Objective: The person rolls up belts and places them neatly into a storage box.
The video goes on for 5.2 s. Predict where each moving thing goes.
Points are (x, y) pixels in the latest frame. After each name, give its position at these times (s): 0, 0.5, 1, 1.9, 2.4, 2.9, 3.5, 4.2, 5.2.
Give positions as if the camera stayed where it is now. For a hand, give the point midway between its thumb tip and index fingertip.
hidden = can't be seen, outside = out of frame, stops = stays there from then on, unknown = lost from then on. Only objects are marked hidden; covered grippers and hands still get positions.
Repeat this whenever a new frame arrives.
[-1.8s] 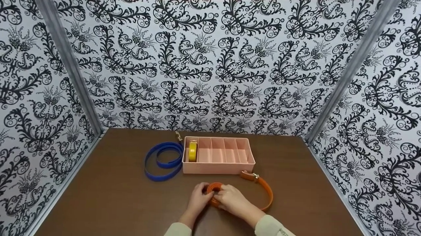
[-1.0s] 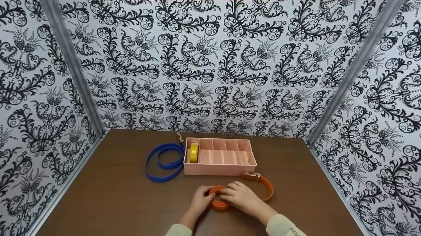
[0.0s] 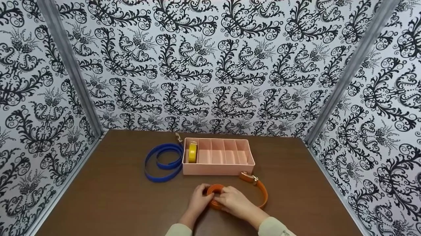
orange belt: (214, 193) (219, 198) stops
right hand: (218, 206) (227, 203) (223, 205) (224, 207) (224, 205) (224, 209) (222, 212) (226, 214) (226, 211)

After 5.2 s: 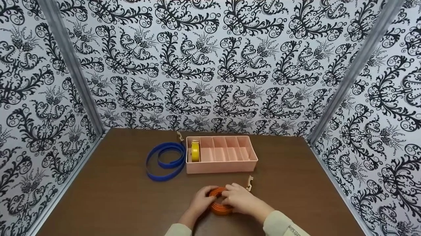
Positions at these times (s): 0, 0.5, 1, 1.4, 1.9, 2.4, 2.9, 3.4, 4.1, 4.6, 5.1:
left hand: (219, 195) (219, 193) (219, 196) (219, 197) (220, 196) (219, 195) (219, 196) (220, 197) (219, 197) (223, 206) (214, 202)
right hand: (228, 211) (226, 211) (225, 214) (227, 211) (230, 214) (226, 214) (231, 213) (229, 215) (229, 215) (227, 214) (225, 197)

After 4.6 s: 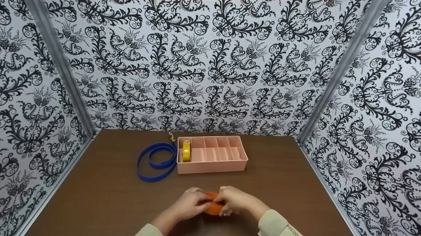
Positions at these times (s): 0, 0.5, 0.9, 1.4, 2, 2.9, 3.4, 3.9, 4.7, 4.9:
orange belt: (213, 204) (209, 197) (199, 183) (194, 163) (193, 150) (197, 148) (198, 150) stops
left hand: (212, 204) (204, 201) (197, 188) (193, 168) (194, 156) (198, 157) (199, 157) (199, 156) (173, 163) (173, 169)
right hand: (217, 213) (215, 196) (233, 164) (234, 169) (238, 172) stops

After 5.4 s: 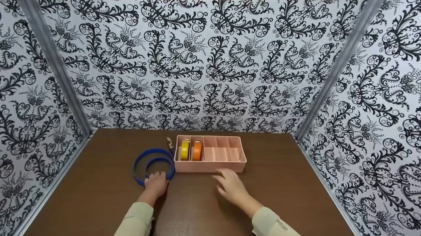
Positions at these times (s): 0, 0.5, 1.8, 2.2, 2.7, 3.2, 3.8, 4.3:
blue belt: (154, 166) (156, 176) (182, 189) (187, 190) (190, 191) (185, 190) (181, 188) (184, 190)
left hand: (167, 180) (171, 195) (192, 210) (191, 206) (187, 202) (181, 200) (183, 199) (186, 201)
right hand: (217, 183) (200, 201) (207, 203) (212, 206) (225, 207) (240, 208) (250, 205) (245, 202)

